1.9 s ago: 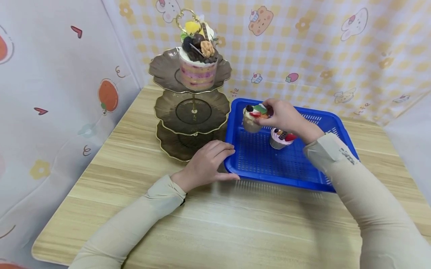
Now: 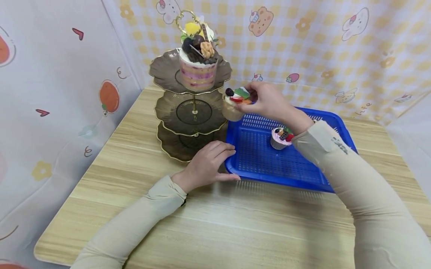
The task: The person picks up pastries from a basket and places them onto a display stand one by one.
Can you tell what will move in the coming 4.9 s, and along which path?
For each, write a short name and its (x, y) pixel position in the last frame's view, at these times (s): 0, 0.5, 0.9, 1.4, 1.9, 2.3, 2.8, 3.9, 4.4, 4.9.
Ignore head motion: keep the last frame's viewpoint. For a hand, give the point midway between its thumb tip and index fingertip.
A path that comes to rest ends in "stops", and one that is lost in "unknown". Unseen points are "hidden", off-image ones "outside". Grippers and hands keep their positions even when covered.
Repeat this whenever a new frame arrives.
white-frosted fruit cupcake: (236, 104) (224, 105) (213, 107) (202, 110) (192, 113) stops
right hand: (237, 100) (225, 102) (215, 104) (201, 106) (191, 108) (190, 111) (189, 113) (197, 107) (217, 103) (244, 104)

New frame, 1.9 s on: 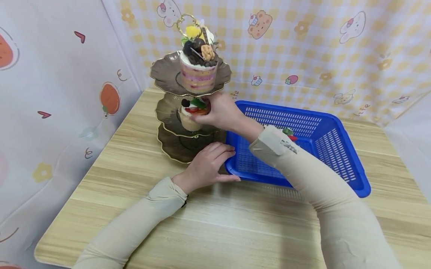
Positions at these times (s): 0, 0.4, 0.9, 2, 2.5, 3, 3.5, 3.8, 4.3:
right hand: (191, 110) (190, 112) (189, 114) (197, 108) (217, 104) (244, 106) (267, 110) (278, 116) (282, 125)

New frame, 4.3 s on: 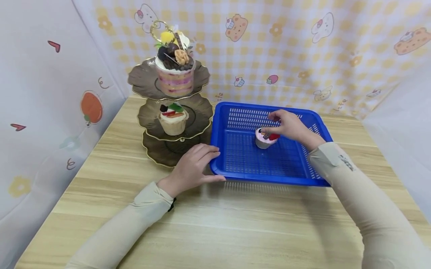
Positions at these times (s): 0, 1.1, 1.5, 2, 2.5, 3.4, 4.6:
pink-frosted strawberry cupcake: (265, 137) (265, 137) (265, 137) (264, 138) (260, 135) (250, 128) (234, 114)
right hand: (264, 124) (265, 139) (266, 139) (266, 139) (262, 136) (253, 125) (238, 111)

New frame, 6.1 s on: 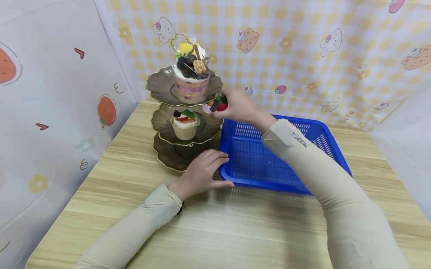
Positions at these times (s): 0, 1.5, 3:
pink-frosted strawberry cupcake: (215, 111) (207, 115) (207, 115)
right hand: (213, 109) (204, 112) (211, 105)

